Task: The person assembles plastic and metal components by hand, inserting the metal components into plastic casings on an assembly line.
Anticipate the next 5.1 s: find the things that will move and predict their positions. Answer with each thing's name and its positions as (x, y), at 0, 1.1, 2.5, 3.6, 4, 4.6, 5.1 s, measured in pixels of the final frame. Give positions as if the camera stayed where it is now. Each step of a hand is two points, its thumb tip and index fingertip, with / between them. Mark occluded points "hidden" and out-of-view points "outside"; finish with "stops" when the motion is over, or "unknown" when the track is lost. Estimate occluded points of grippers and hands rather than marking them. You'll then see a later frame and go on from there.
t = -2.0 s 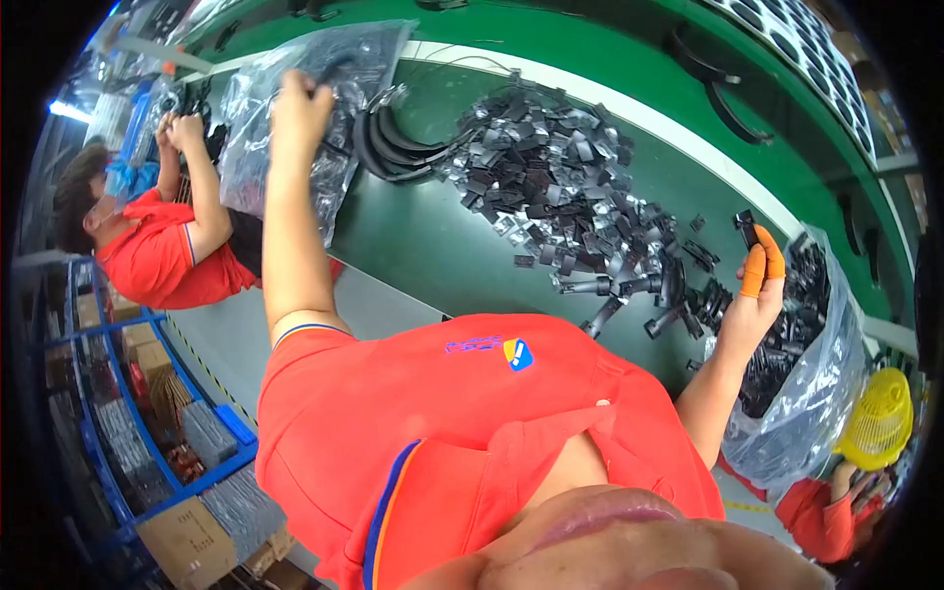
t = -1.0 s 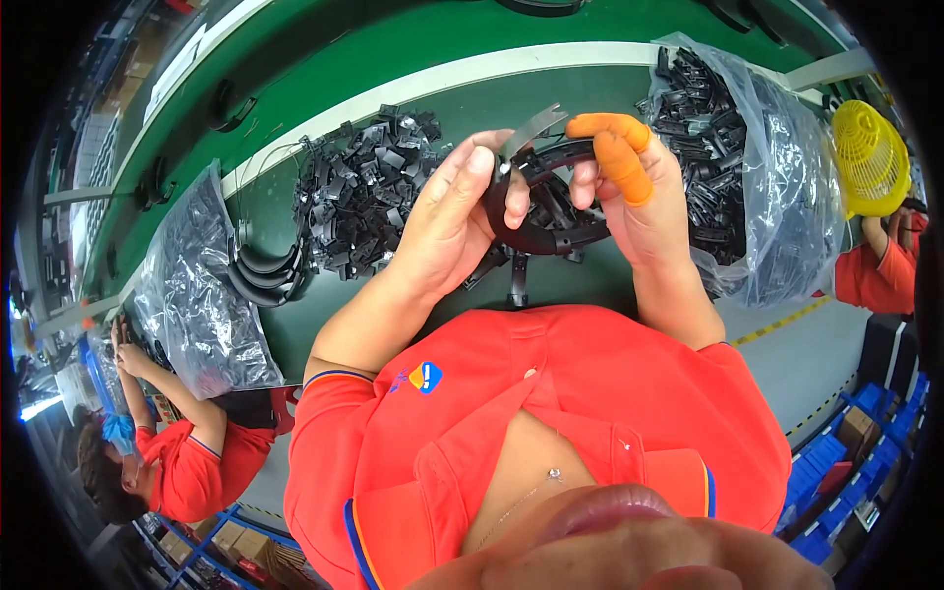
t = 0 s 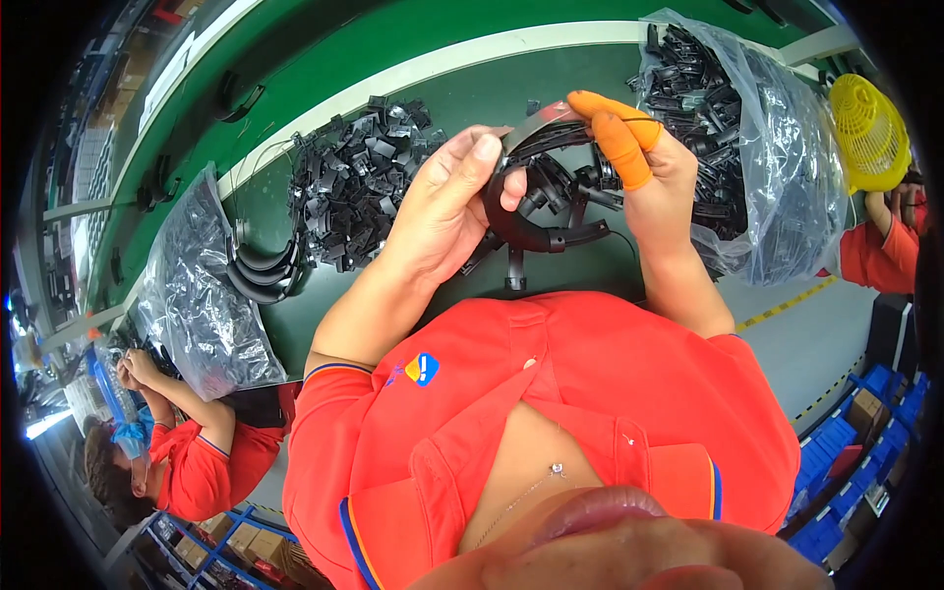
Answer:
black headband with metal strip: (513, 224) (535, 173) (533, 214) (468, 134) (513, 146) (531, 160) (530, 172)
curved black plastic slider casing: (549, 139) (565, 160) (560, 181) (427, 58) (484, 76) (540, 114) (555, 117)
small black plastic cover: (534, 108) (534, 108) (534, 108) (549, 85) (518, 155) hidden hidden
left hand: (483, 137)/(512, 136) (524, 160)/(530, 182) (535, 208)/(563, 197) (453, 123)/(471, 85) (515, 168)/(508, 110) (540, 194)/(545, 153) (536, 184)/(551, 165)
right hand: (602, 121)/(580, 101) (606, 134)/(548, 138) (573, 142)/(559, 135) (558, 87)/(548, 83) (544, 159)/(545, 131) (527, 155)/(508, 129) (528, 170)/(514, 146)

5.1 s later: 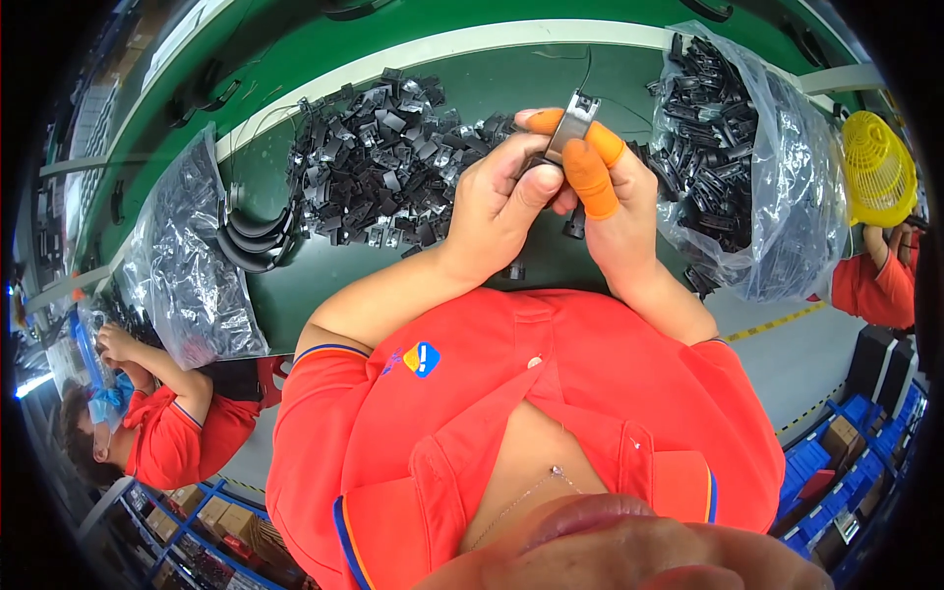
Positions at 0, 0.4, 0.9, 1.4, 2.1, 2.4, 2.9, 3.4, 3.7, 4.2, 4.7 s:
black headband with metal strip: (549, 159) (585, 170) (583, 205) (559, 196) (568, 208) (619, 194) (522, 181) outside outside outside hidden
curved black plastic slider casing: (583, 108) (578, 120) (577, 173) (602, 148) (622, 182) (647, 162) (659, 157) hidden hidden hidden hidden
black headband with metal strip: hidden hidden hidden hidden hidden hidden hidden (192, 100) (192, 100) (192, 100) (85, 125)
left hand: (557, 171)/(571, 155) (518, 145)/(574, 155) (605, 273)/(604, 212) (611, 236)/(590, 177) (610, 271)/(601, 198) (594, 272)/(612, 189) (588, 208)/(595, 185) (480, 56)/(498, 37) (342, 20)/outside (259, 34)/(240, 54) (88, 122)/(90, 121)
right hand: (550, 156)/(536, 131) (546, 189)/(545, 136) (547, 229)/(545, 176) (552, 209)/(551, 164) (548, 241)/(551, 191) (573, 224)/(569, 168) (620, 223)/(606, 164) (612, 122)/(625, 76) (619, 140)/(625, 99) (644, 174)/(650, 143) (591, 151)/(579, 112)

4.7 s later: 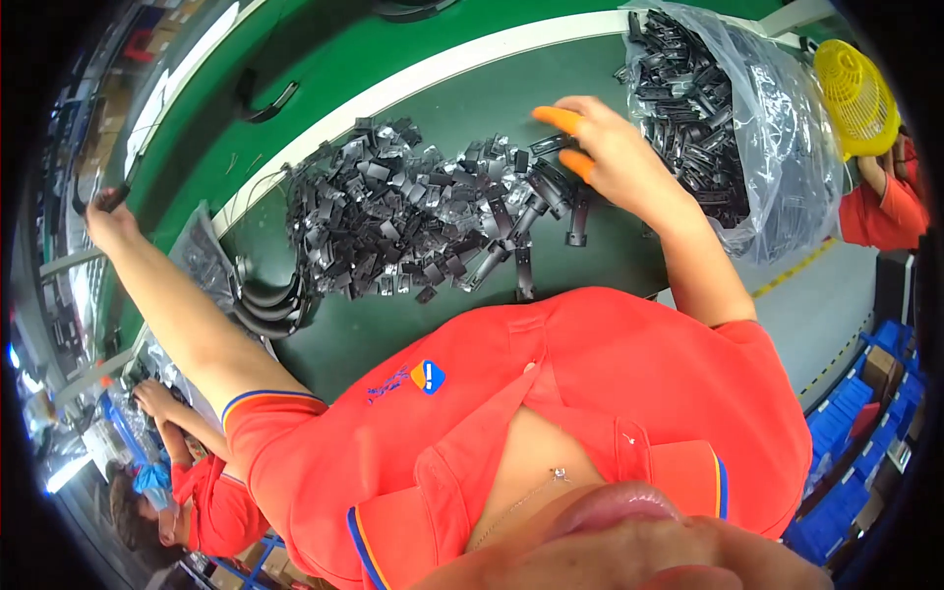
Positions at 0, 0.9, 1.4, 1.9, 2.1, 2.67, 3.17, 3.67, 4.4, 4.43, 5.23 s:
black headband with metal strip: (97, 201) (506, 199) (514, 214) (517, 216) (517, 217) (525, 220) (529, 219) (527, 175) (540, 197) (539, 198) (554, 227)
curved black plastic slider casing: (550, 145) (560, 121) (538, 126) (549, 130) (545, 121) (545, 126) (561, 135) (548, 145) (559, 178) (558, 179) (572, 186)
left hand: (99, 195)/(100, 194) (439, 117)/(498, 106) (484, 127)/(521, 118) (485, 128)/(515, 129) (479, 125)/(511, 128) (488, 126)/(518, 127) (499, 136)/(524, 134) (502, 132)/(527, 147) (543, 206)/(554, 168) (542, 204)/(552, 167) (536, 213)/(582, 193)
right hand: (571, 148)/(550, 113) (574, 111)/(551, 100) (561, 113)/(534, 102) (600, 85)/(548, 84) (600, 100)/(576, 81) (599, 103)/(582, 81) (594, 99)/(576, 92) (609, 120)/(556, 118) (574, 132)/(560, 136) (573, 132)/(559, 138) (582, 132)/(560, 143)

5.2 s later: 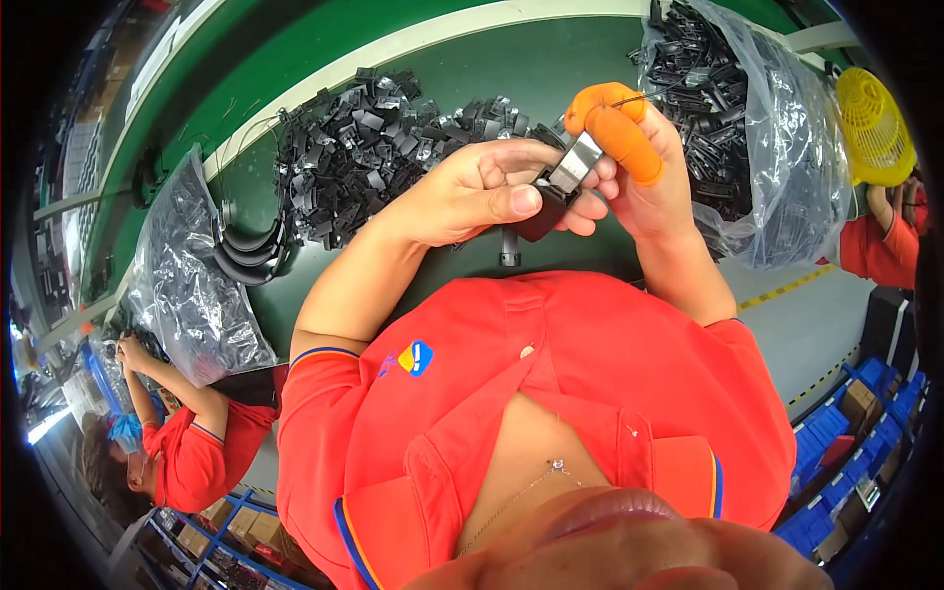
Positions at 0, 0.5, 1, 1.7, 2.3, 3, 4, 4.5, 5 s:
black headband with metal strip: (546, 204) (562, 218) (552, 181) (432, 85) (501, 101) (545, 128) (556, 147) (558, 173) (557, 152)
curved black plastic slider casing: (581, 165) (597, 174) (577, 147) (524, 74) (473, 20) (565, 62) (575, 104) (588, 140) (606, 118)
left hand: (542, 190)/(589, 174) (556, 197)/(607, 184) (540, 175)/(571, 158) (362, 56)/(396, 21) (503, 112)/(501, 70) (541, 151)/(541, 107) (571, 179)/(564, 136) (609, 233)/(608, 179) (592, 228)/(589, 142)
right hand: (598, 110)/(572, 118) (615, 126)/(588, 124) (612, 92)/(568, 92) (571, 114)/(557, 93) (586, 97)/(577, 70) (565, 107)/(515, 76) (538, 166)/(533, 113) (552, 186)/(543, 146) (545, 173)/(544, 121)

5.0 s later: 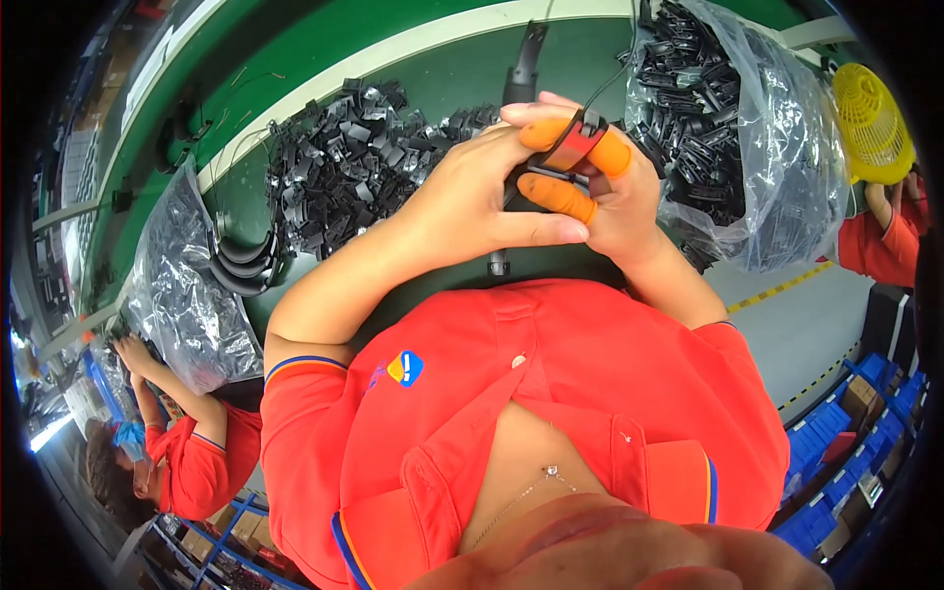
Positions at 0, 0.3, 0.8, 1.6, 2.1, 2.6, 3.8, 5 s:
black headband with metal strip: (540, 162) (533, 176) (548, 6) hidden hidden hidden hidden hidden
curved black plastic slider casing: (590, 125) (569, 139) hidden hidden hidden hidden hidden hidden
black headband with metal strip: hidden hidden (145, 173) (170, 80) (323, 139) (489, 127) (509, 198) (519, 153)
curved black plastic slider casing: hidden hidden hidden hidden (639, 73) (616, 146) (554, 112) (545, 133)
left hand: (577, 239)/(574, 150) (580, 219)/(563, 149) (513, 33)/(550, 22) (189, 66)/(181, 75) (252, 22)/outside (467, 108)/(513, 86) (482, 112)/(510, 117) (526, 151)/(515, 153)
right hand: (528, 184)/(526, 131) (525, 202)/(516, 147) (605, 74)/(630, 29) (565, 169)/(566, 130) (611, 82)/(609, 62) (649, 135)/(629, 101) (618, 98)/(591, 88) (560, 127)/(530, 122)

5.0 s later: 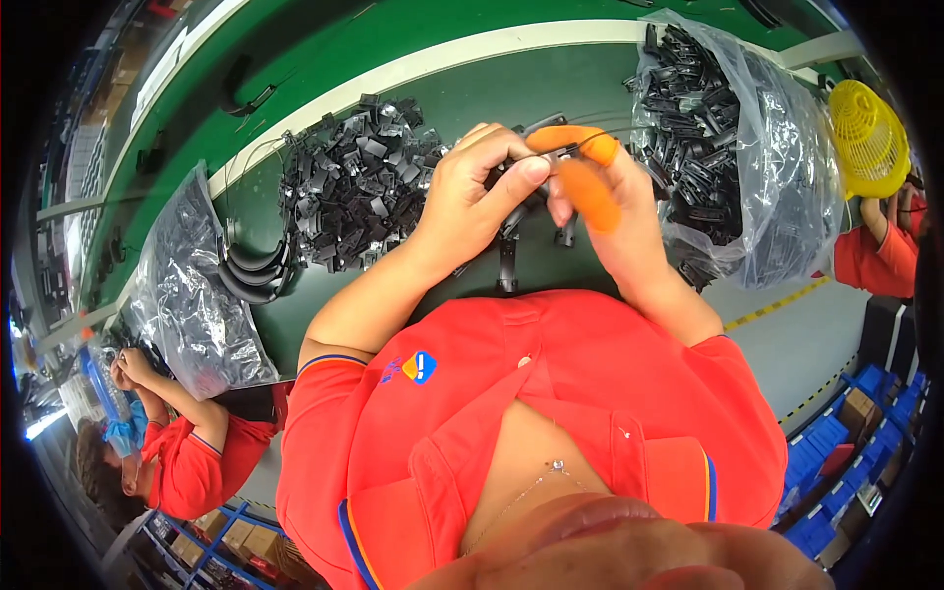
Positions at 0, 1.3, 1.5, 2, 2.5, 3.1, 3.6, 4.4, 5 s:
black headband with metal strip: (537, 174) (399, 110) (406, 117) (423, 119) (466, 125) (516, 131) (536, 151) (564, 160) (580, 204)
curved black plastic slider casing: (561, 156) hidden hidden hidden (434, 36) (493, 61) (548, 91) (596, 105) (609, 166)
small black plastic cover: hidden hidden hidden hidden (546, 102) (555, 136) hidden hidden hidden
left hand: (543, 173)/(532, 174) (320, 95)/(343, 51) (335, 89)/(362, 49) (368, 93)/(398, 52) (455, 116)/(472, 77) (524, 157)/(516, 109) (538, 176)/(540, 137) (566, 174)/(574, 153) (614, 268)/(606, 196)
right hand: (576, 152)/(547, 145) (520, 131)/(511, 114) (509, 126)/(502, 106) (509, 114)/(521, 87) (548, 102)/(543, 91) (589, 123)/(574, 99) (545, 132)/(516, 103) (559, 178)/(541, 126) (556, 240)/(558, 189)

